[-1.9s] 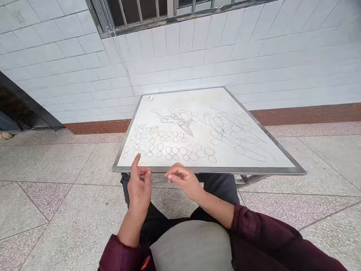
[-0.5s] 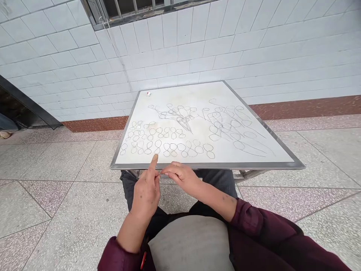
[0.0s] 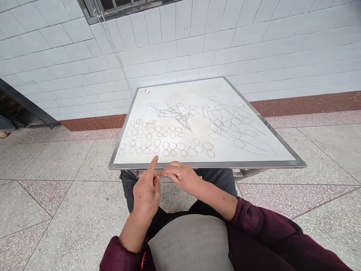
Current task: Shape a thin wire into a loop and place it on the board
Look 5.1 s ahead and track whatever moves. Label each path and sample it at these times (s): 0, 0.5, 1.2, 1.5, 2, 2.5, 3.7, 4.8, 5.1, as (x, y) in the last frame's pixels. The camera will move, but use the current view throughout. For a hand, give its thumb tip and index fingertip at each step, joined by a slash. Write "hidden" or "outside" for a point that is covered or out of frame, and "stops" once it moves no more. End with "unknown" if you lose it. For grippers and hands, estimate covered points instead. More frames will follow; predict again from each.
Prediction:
thin wire loop: (160, 174) (161, 169) (161, 170) (161, 169) (162, 170) (167, 169) (160, 175) (159, 172) (159, 171)
left hand: (157, 176)/(156, 159) (158, 173)/(156, 157) (156, 172)/(154, 156) (156, 172)/(155, 157) (159, 176)/(160, 158) (164, 175)/(169, 157) (157, 174)/(151, 163) stops
right hand: (166, 174)/(160, 177) (167, 171)/(165, 172) (165, 170)/(165, 173) (165, 169)/(164, 172) (164, 169)/(162, 170) (167, 167)/(167, 169) (165, 175)/(163, 172) stops

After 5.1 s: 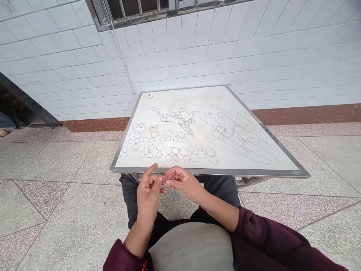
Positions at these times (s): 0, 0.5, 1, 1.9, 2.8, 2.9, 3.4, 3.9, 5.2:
thin wire loop: (163, 175) (164, 176) (165, 176) (168, 176) (169, 178) (169, 179) (172, 184) (173, 185) (165, 176)
left hand: (162, 177)/(157, 165) (164, 177)/(157, 165) (165, 178)/(161, 167) (168, 182)/(162, 168) (171, 185)/(164, 169) (171, 186)/(164, 169) (176, 186)/(166, 168) (176, 187)/(168, 170) (165, 181)/(158, 169)
right hand: (166, 183)/(166, 177) (166, 182)/(167, 173) (166, 181)/(167, 176) (173, 173)/(168, 176) (173, 173)/(167, 175) (173, 172)/(167, 175) (176, 195)/(166, 182) (177, 193)/(169, 183) (174, 187)/(168, 176)

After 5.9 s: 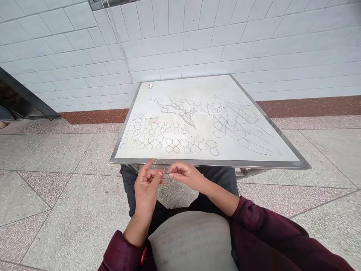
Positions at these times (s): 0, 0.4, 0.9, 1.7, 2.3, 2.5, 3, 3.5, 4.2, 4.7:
thin wire loop: (161, 168) (162, 168) (162, 167) (156, 168) (156, 168) (156, 168) (154, 165) (153, 166) (155, 168) (167, 169)
left hand: (161, 171)/(154, 160) (163, 172)/(156, 160) (164, 173)/(156, 160) (158, 170)/(151, 163) (158, 171)/(150, 162) (158, 170)/(150, 162) (156, 169)/(148, 162) (155, 168)/(148, 163) (157, 171)/(148, 163) (168, 174)/(153, 157)
right hand: (170, 175)/(170, 175) (169, 175)/(169, 176) (168, 175)/(168, 176) (165, 175)/(164, 174) (165, 172)/(166, 173) (165, 171)/(167, 174) (162, 177)/(163, 173) (164, 173)/(158, 176) (165, 178)/(164, 184) (176, 166)/(171, 166)

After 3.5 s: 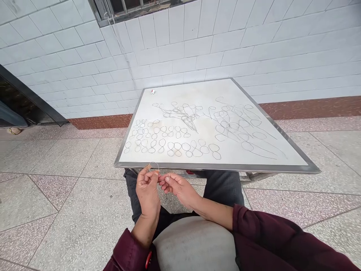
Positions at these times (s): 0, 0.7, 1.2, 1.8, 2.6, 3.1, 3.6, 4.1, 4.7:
thin wire loop: (155, 169) (156, 172) (168, 172) (173, 164) (178, 155) (179, 139) (165, 122) (164, 122) hidden
left hand: (157, 172)/(149, 167) (158, 174)/(150, 167) (169, 177)/(154, 161) (174, 166)/(164, 154) (174, 154)/(169, 150) (161, 160)/(160, 160) (129, 178)/(130, 177) (128, 180)/(130, 179) (129, 181)/(130, 179)
right hand: (165, 177)/(160, 180) (166, 181)/(165, 187) (176, 170)/(171, 170) (175, 158)/(175, 160) (178, 149)/(178, 153) (180, 135)/(181, 138) (165, 117)/(165, 118) (163, 118)/(165, 119) unknown

